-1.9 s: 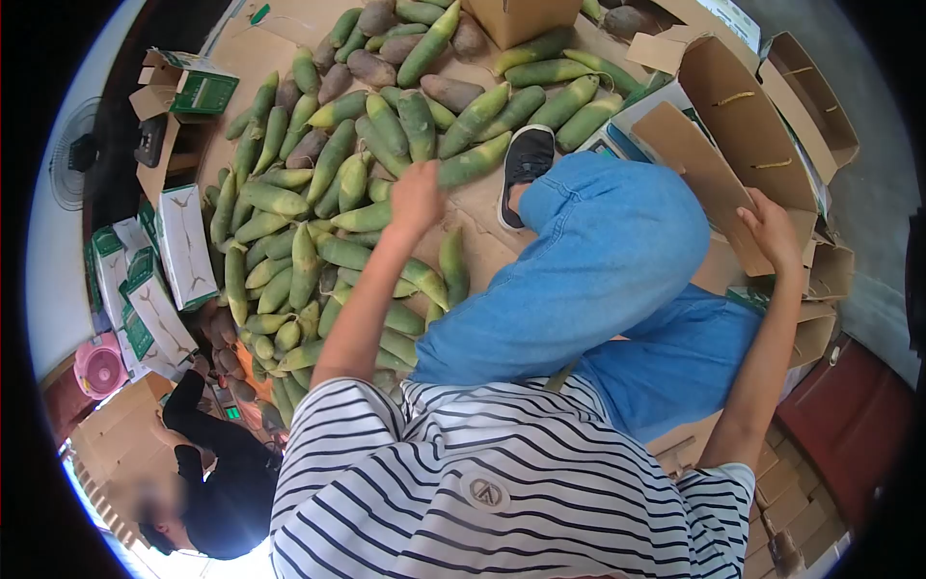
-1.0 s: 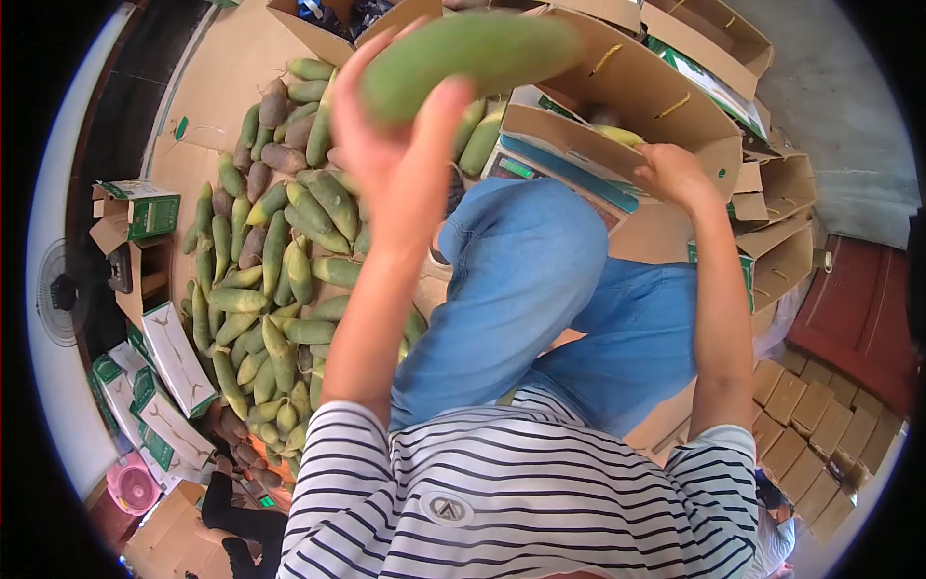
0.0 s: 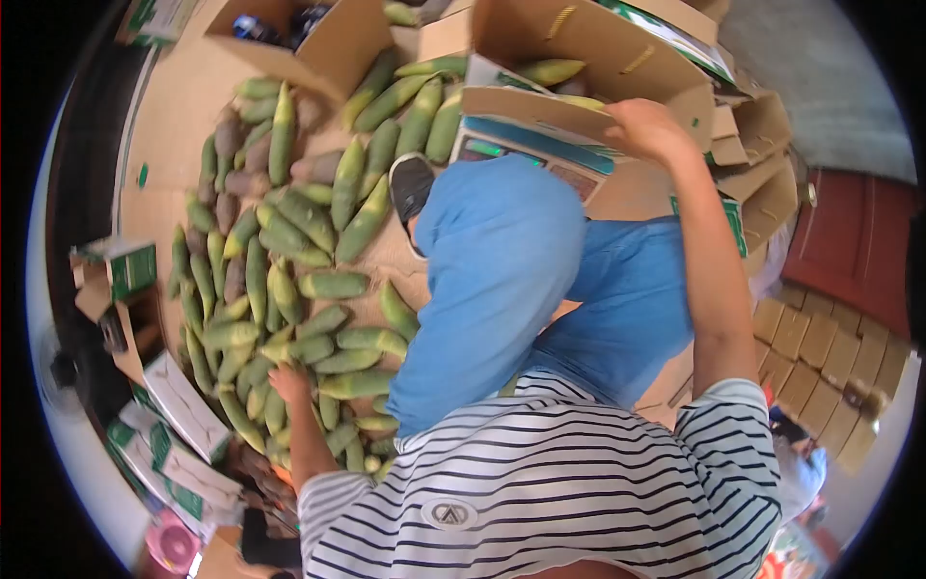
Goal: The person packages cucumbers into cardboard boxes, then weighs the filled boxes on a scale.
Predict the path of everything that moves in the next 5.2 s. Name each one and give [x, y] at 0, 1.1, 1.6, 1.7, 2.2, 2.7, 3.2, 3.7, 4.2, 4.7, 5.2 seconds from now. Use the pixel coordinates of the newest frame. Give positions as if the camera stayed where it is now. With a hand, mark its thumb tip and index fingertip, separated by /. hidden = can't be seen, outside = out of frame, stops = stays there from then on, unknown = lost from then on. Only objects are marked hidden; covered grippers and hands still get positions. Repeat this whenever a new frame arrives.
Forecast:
green cucumber: [292, 388] [582, 77] [582, 77] [582, 77] [582, 77] [582, 77] [582, 77] [582, 77] [582, 77] hidden hidden
green cucumber: hidden [301, 324] [301, 324] [301, 324] [307, 328] [348, 130] [547, 84] stops
green cucumber: [372, 340] [372, 340] [372, 340] [372, 340] [372, 340] [372, 340] [372, 340] [369, 337] [314, 219] [562, 55] [562, 55]
left hand: [301, 368]/[284, 364] [407, 199]/[392, 194] [365, 345]/[356, 334] [332, 333]/[321, 319] [328, 326]/[313, 307] [351, 161]/[295, 135] [382, 291]/[363, 274] [390, 348]/[389, 330] [328, 223]/[288, 211] [381, 199]/[364, 196] [414, 316]/[394, 317]
right hand: [610, 133]/[611, 119] [610, 135]/[602, 117] [609, 135]/[597, 116] [609, 135]/[598, 115] [607, 136]/[602, 115] [608, 139]/[605, 124] [607, 135]/[599, 118] [599, 136]/[589, 118] stops

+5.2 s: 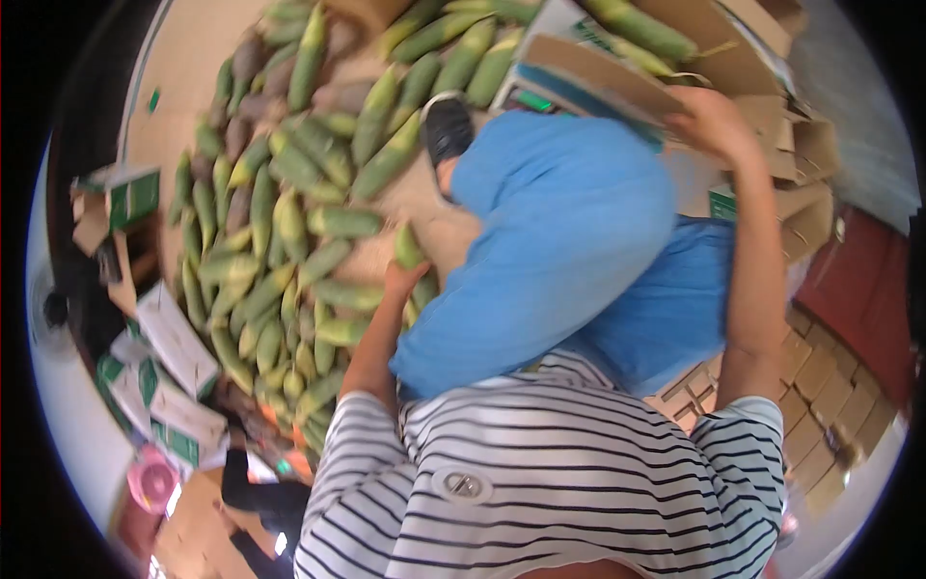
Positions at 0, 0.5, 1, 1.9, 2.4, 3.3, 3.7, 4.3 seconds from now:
green cucumber: [414, 261] [309, 12] [637, 71] [637, 71] [637, 71] hidden hidden hidden
green cucumber: [350, 294] [350, 294] [350, 294] [348, 296] [381, 174] [667, 65] stops
left hand: [429, 266]/[406, 264] [408, 5]/outside [452, 172]/[434, 155] [370, 296]/[369, 285] [372, 195]/[351, 173] [392, 330]/[387, 321] [372, 324]/[373, 307] [368, 322]/[368, 302]
right hand: [672, 119]/[666, 97] [677, 123]/[676, 106] [676, 122]/[681, 112] [648, 100]/[657, 82] [652, 112]/[669, 94] [672, 93]/[680, 87] [682, 98]/[691, 101] [673, 109]/[684, 105]

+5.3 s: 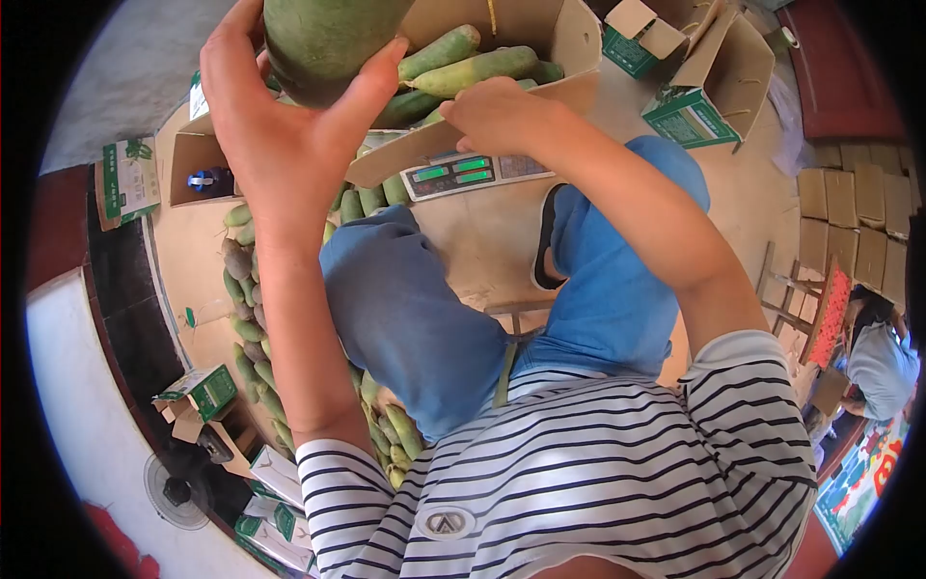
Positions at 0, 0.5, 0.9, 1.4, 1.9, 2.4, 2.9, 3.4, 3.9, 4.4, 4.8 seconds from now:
green and white cardboard box with yellow handles: [470, 80] [470, 80] [470, 80] [470, 80] [470, 80] [470, 80] [470, 80] [451, 74] [449, 76] [489, 94] [686, 228]
large green cucumber: [333, 36] [254, 236] [306, 293] [291, 295] stops
left hand: [398, 40]/outside [284, 257]/[239, 250] [301, 277]/[270, 281] [556, 151]/[536, 113] [490, 163]/[485, 148] [431, 142]/[425, 127] [400, 149]/[397, 133] [407, 143]/[407, 129] [412, 137]/[417, 127] [468, 142]/[472, 138] [666, 242]/[667, 239]
right hand: [467, 146]/[466, 119] [474, 141]/[467, 108] [466, 143]/[457, 110] [457, 145]/[441, 106] [444, 73]/[449, 55] [418, 48]/[418, 44] [421, 48]/[419, 44] outside [478, 8]/outside [535, 41]/[542, 29] [737, 254]/[739, 253]

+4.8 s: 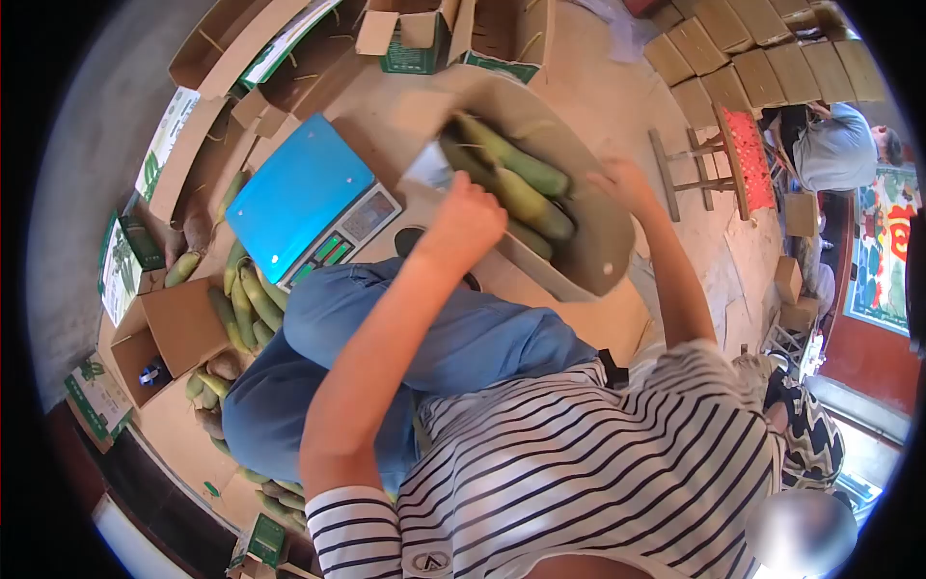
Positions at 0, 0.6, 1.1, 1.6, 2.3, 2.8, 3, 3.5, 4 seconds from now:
green and white cardboard box with yellow handles: [521, 188] [630, 211] [595, 253] stops
green and white cardboard box with yellow handles: [503, 32] [503, 32] [489, 37] [490, 111] [214, 224] [224, 256] [221, 261] [218, 258] [231, 252]
left hand: [486, 225]/[486, 222] [305, 239]/[295, 221] [285, 264]/[267, 249] [286, 276]/[278, 269] [293, 286]/[287, 270] [297, 294]/[291, 269] [293, 306]/[288, 281] [281, 300]/[276, 283] [292, 305]/[276, 278]
right hand: [590, 177]/[594, 173] [677, 163]/[681, 156] [482, 103]/[489, 99] [543, 146]/[534, 127] [242, 228]/[227, 208] [134, 415]/[108, 407] unknown

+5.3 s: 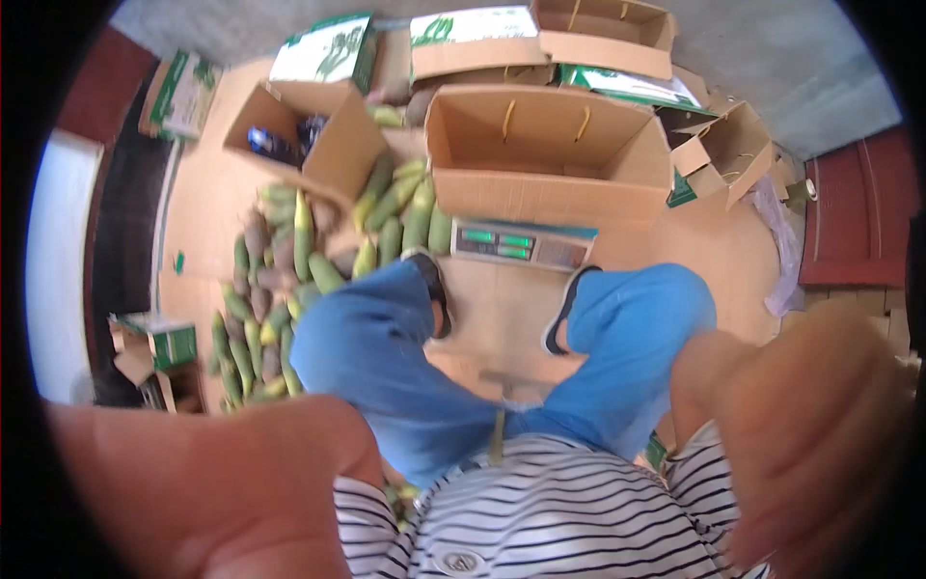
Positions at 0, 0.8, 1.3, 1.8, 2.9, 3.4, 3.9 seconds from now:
left hand: [237, 547]/[141, 551] [324, 493]/[232, 511] [330, 509]/[248, 523] [328, 534]/[260, 548] outside outside outside

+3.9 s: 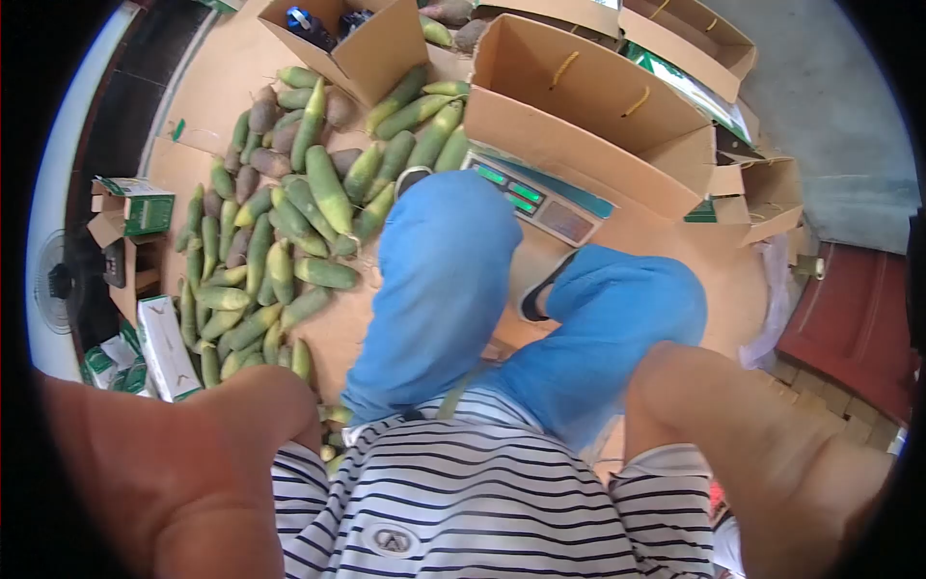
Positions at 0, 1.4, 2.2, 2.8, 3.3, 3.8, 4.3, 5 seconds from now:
green and white cardboard box with yellow handles: hidden hidden hidden hidden [723, 468] [665, 429] [658, 413] [748, 276]
large green cucumber: [328, 190] [332, 173] [532, 112] [518, 82] stops

